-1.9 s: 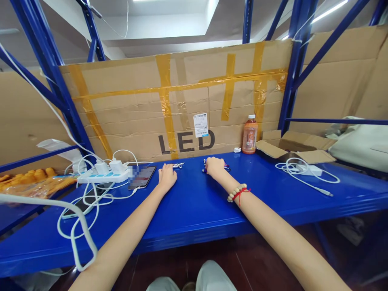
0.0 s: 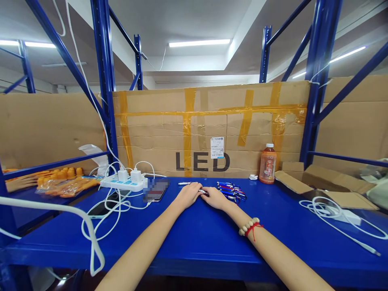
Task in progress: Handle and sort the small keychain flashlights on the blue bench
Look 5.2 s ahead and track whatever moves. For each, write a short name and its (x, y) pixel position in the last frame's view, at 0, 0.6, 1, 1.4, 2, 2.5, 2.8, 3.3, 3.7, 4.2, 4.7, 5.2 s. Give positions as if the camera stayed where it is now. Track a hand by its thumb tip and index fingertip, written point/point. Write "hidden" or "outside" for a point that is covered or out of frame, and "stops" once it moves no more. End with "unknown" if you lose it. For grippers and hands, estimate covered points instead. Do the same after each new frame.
left hand: (203, 192)/(202, 192) (199, 193)/(202, 192) (192, 188)/(196, 187) (194, 192)/(199, 192) (193, 190)/(198, 191) (189, 179)/(197, 185) stops
right hand: (202, 194)/(199, 195) (200, 192)/(199, 195) (200, 189)/(200, 197) (199, 188)/(202, 194) (198, 189)/(200, 193) (199, 187)/(200, 191) (199, 188)/(199, 192) (198, 189)/(200, 195) (198, 191)/(200, 193) (198, 193)/(199, 194) (199, 188)/(200, 191) (199, 188)/(200, 192)

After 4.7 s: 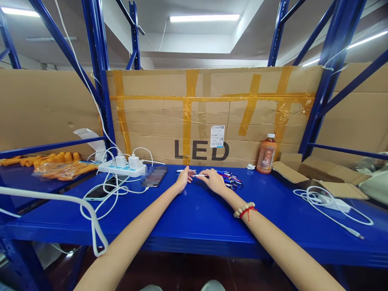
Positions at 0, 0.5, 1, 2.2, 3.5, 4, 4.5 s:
silver keychain flashlight: (201, 176) (201, 176) (201, 177) (201, 177) (202, 177) (208, 179) (218, 183)
left hand: (187, 166)/(196, 173) (187, 166)/(196, 174) (188, 166)/(196, 174) (188, 166)/(197, 174) (188, 166)/(197, 174) (189, 170)/(192, 173) (183, 174)/(183, 169)
right hand: (197, 175)/(197, 177) (197, 175)/(198, 178) (196, 176)/(198, 179) (197, 175)/(198, 180) (197, 177)/(197, 178) (205, 181)/(209, 181) (220, 181)/(220, 181)

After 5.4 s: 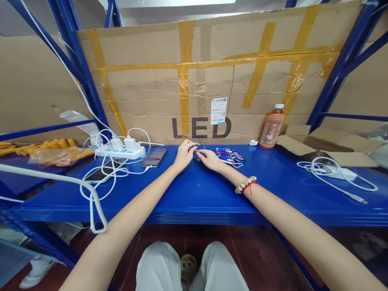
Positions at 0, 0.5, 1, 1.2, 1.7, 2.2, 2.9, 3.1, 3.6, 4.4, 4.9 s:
left hand: (195, 147)/(200, 146) (197, 149)/(199, 148) (198, 150)/(200, 148) (194, 147)/(196, 148) (191, 146)/(195, 148) (189, 144)/(195, 149) stops
right hand: (196, 153)/(194, 152) (197, 152)/(197, 150) (198, 151)/(199, 160) (197, 153)/(198, 157) stops

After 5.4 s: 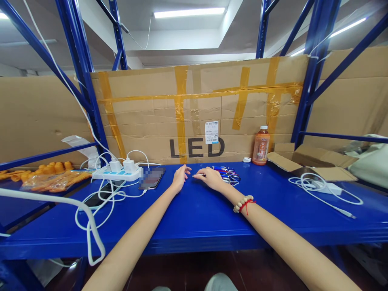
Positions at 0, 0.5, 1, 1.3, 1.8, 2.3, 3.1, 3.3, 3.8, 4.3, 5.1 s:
silver keychain flashlight: (198, 176) (197, 176) (213, 181) (203, 175) (203, 175) (203, 175) (203, 175) (203, 175) (209, 181) (216, 187) (234, 180)
flashlight end cap with metal clip: hidden hidden hidden hidden (320, 199) (320, 199) (320, 199) (320, 199) (311, 199) (257, 196) (241, 192)
left hand: (185, 165)/(191, 170) (185, 165)/(191, 170) (186, 165)/(192, 170) (186, 165)/(192, 170) (189, 175)/(192, 172) (212, 179)/(212, 167) (254, 201)/(248, 187) (252, 200)/(245, 186) (199, 182)/(198, 175) (210, 187)/(218, 189) (231, 183)/(236, 181)
right hand: (193, 174)/(195, 178) (196, 172)/(198, 179) (215, 186)/(216, 181) (229, 186)/(223, 184) (224, 167)/(229, 160) (281, 200)/(275, 180) (293, 180)/(290, 179) (293, 180)/(292, 185) (300, 195)/(293, 195) (248, 190)/(246, 193) (248, 187)/(247, 186)

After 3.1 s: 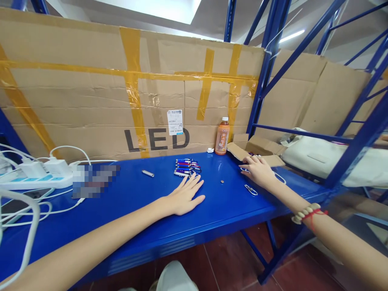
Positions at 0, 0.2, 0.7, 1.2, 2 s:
silver keychain flashlight: (148, 173) (148, 173) (155, 182) (163, 191) (183, 181)
flashlight end cap with metal clip: (251, 190) (251, 190) (250, 192) (208, 193) (198, 186)
left hand: (206, 197)/(204, 181) (205, 195)/(202, 180) (156, 180)/(157, 172) (165, 186)/(174, 186) (188, 178)/(193, 176)
right hand: (243, 170)/(241, 169) (243, 169)/(242, 173) (245, 183)/(240, 184) (203, 184)/(202, 187) (204, 181)/(205, 180)

